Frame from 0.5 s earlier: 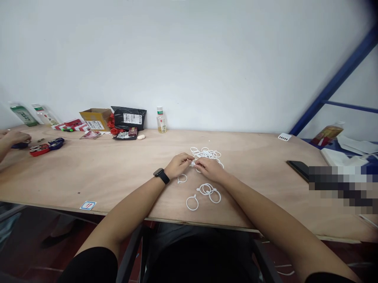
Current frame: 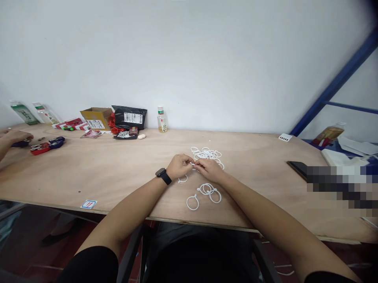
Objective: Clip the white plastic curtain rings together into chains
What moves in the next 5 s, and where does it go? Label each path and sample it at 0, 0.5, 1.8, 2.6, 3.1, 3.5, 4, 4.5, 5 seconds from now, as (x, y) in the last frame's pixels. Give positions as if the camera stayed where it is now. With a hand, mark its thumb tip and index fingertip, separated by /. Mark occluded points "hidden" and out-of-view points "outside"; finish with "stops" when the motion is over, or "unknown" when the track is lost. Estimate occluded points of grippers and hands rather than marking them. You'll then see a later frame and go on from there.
white plastic curtain ring: (182, 178) (182, 178) (193, 161) (194, 158) hidden hidden hidden hidden hidden
white plastic curtain ring: (205, 189) (205, 189) (205, 189) (205, 189) (207, 182) (196, 160) (194, 163) stops
left hand: (192, 164)/(194, 164) (185, 157)/(189, 152) (188, 163)/(195, 160) (189, 161)/(195, 154) (200, 185)/(203, 184) (196, 166)/(194, 168) (194, 162)/(196, 160) (194, 162)/(196, 161) (189, 162)/(194, 159)
right hand: (194, 166)/(194, 167) (199, 162)/(197, 160) (197, 161)/(198, 164) (198, 162)/(197, 161) (201, 158)/(200, 158) (200, 160)/(196, 157) (197, 162)/(195, 163) (198, 162)/(196, 162) (195, 166)/(194, 168)

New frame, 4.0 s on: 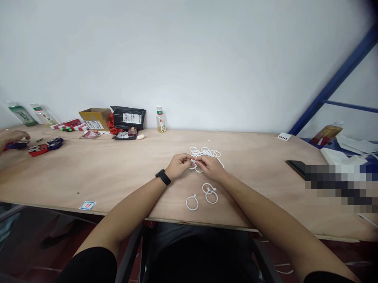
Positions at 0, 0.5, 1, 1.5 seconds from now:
left hand: (193, 162)/(195, 160) (193, 162)/(195, 161) (188, 162)/(193, 159) (208, 209)/(215, 189)
right hand: (197, 162)/(194, 163) (197, 162)/(195, 162) (194, 166)/(193, 167) (202, 157)/(202, 154)

